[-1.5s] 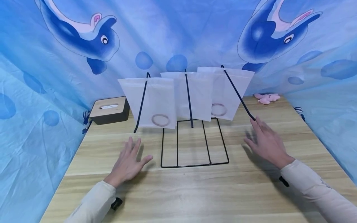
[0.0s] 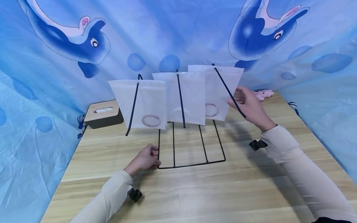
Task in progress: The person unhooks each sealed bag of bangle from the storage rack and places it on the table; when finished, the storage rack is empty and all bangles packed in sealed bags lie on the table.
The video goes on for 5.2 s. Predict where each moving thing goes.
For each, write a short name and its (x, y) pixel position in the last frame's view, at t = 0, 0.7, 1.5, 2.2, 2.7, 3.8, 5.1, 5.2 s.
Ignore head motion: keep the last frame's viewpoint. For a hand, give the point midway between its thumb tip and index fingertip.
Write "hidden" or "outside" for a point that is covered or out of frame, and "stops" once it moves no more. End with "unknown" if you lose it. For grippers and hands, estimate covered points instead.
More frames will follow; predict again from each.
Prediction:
sealed bag with dark brown bangle: (216, 92) (217, 92) (219, 94) (228, 104) (234, 115) (251, 139) (254, 138) (253, 136)
right hand: (228, 93) (233, 88) (234, 76) (245, 77) (254, 86) (268, 102) (271, 105) (268, 104)

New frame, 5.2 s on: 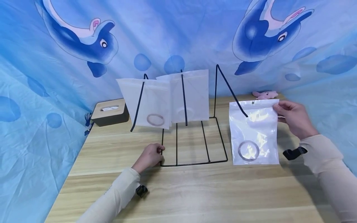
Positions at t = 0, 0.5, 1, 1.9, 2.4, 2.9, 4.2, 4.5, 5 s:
sealed bag with dark brown bangle: (254, 133) (248, 133) (247, 130) (240, 135) stops
sealed bag with pale white bangle: (189, 96) (189, 96) (189, 96) (189, 96) (189, 96) (190, 96) (189, 107) (190, 112) (189, 120)
right hand: (271, 105) (257, 106) (252, 110) (250, 107) (221, 91) (205, 79) (204, 86) (205, 90) (206, 96)

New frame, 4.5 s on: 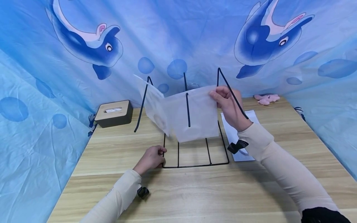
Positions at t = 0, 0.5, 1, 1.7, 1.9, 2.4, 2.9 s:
sealed bag with pale white bangle: (192, 114) (191, 122) (193, 130) (196, 140) (197, 143) (206, 148) (222, 147)
right hand: (207, 93) (208, 99) (207, 105) (213, 115) (215, 119) (224, 124) (244, 126)

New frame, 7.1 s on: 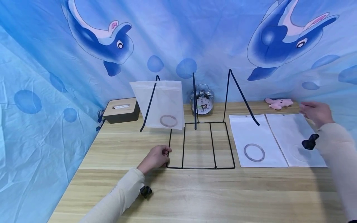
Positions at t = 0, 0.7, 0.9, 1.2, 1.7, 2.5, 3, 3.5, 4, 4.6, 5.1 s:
left hand: (166, 158) (166, 158) (166, 158) (166, 157) (169, 156) (168, 156) (164, 152) (140, 124) (126, 92) (137, 86) (136, 88)

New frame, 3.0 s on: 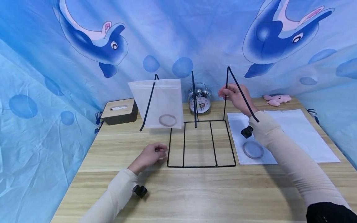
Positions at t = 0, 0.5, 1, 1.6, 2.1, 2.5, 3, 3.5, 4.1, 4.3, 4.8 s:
sealed bag with pinkish-brown bangle: (160, 103) (160, 103) (160, 103) (160, 104) (159, 106) (156, 109) (156, 115) (156, 124) (152, 136) (152, 139) (148, 148)
left hand: (162, 152) (137, 125) (121, 93) (132, 87) (131, 89) (128, 92) (125, 100) (124, 109) (117, 120) (116, 122) (113, 126)

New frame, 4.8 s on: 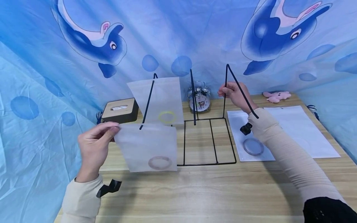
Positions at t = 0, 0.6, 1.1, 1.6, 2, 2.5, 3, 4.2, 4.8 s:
sealed bag with pinkish-brown bangle: (148, 147) (146, 151) (143, 167) (139, 164) (140, 158) (145, 150) (147, 144) stops
left hand: (112, 126) (108, 131) (116, 139) (116, 137) (120, 131) (128, 126) (132, 123) (131, 126) (126, 124)

